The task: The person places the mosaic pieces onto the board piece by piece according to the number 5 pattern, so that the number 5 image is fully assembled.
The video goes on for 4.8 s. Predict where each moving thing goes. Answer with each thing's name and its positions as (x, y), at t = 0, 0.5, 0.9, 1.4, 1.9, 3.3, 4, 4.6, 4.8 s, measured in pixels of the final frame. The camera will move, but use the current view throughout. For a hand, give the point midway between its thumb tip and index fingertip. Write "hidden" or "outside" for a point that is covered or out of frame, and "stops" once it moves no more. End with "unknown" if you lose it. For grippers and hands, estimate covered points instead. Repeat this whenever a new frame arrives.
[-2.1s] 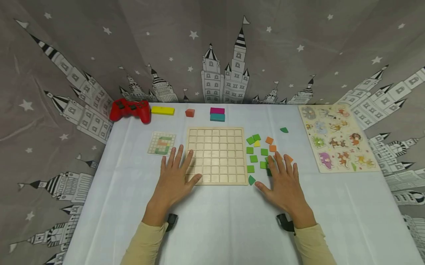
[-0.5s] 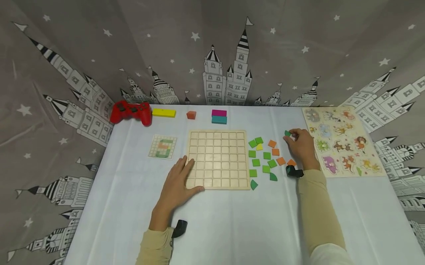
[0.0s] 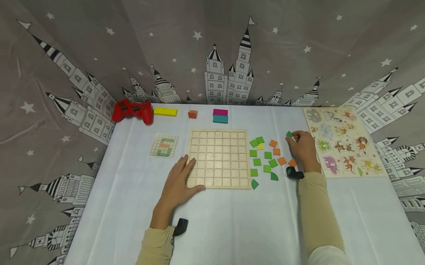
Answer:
dark green quarter-circle tile: (290, 135) (280, 137) (251, 139) (218, 141) (212, 141) stops
right hand: (282, 136) (273, 139) (243, 141) (210, 142) (205, 142) (204, 140) (230, 145) (285, 165) (286, 164)

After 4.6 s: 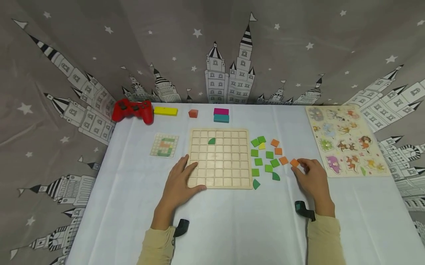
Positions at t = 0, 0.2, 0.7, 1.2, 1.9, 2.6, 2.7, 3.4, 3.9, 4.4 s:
orange square tile: (294, 163) (295, 163) (256, 150) (212, 149) stops
orange square tile: (284, 160) (284, 160) (284, 160) (284, 160) (284, 160) (284, 160) (284, 160) (284, 159) (284, 158) (263, 153)
right hand: (286, 165) (287, 164) (248, 151) (205, 149) (204, 148) (264, 151) (273, 154) (278, 161) (278, 159) (255, 154)

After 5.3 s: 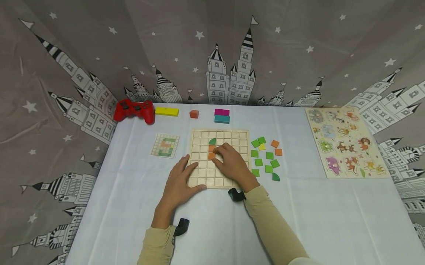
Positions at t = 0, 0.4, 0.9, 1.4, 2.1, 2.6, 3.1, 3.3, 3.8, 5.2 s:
orange square tile: (278, 152) (278, 152) (278, 152) (278, 153) (278, 153) (279, 151) (260, 151) (246, 154) (221, 156) (220, 157)
right hand: (205, 156) (205, 156) (206, 156) (245, 150) (273, 153) (273, 153) (253, 151) (240, 154) (215, 156) (270, 147)

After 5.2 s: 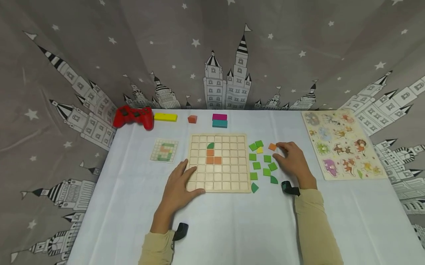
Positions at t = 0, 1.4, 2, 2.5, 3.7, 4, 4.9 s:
orange square tile: (272, 147) (228, 160) stops
light green square tile: (272, 167) (272, 167) (272, 167) (272, 167) (272, 168) (272, 168) (248, 155)
right hand: (267, 149) (222, 159) (219, 160) (219, 160) (266, 169) (266, 168) (242, 155)

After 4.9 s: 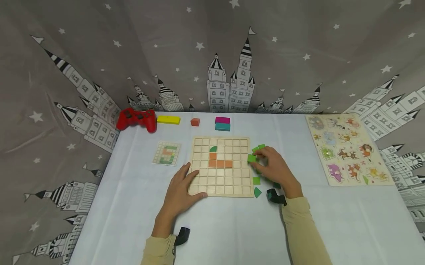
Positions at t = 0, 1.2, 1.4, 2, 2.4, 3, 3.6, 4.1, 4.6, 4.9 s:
light green square tile: (252, 158) (221, 149) stops
light green square tile: (271, 162) (271, 162) (271, 162) (271, 162) (271, 163) (257, 156) (230, 149) stops
right hand: (245, 159) (215, 149) (222, 149) (265, 161) (265, 164) (250, 157) (224, 149) (223, 148) (225, 148) (243, 142)

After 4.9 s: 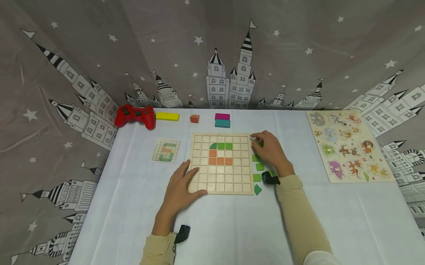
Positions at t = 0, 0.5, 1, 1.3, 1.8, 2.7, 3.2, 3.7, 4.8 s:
light green square tile: (263, 144) (263, 144) (264, 146) (260, 144) (239, 146) stops
right hand: (244, 139) (258, 144) (258, 145) (253, 145) (233, 145) (230, 145) (257, 149) (262, 155) (260, 152)

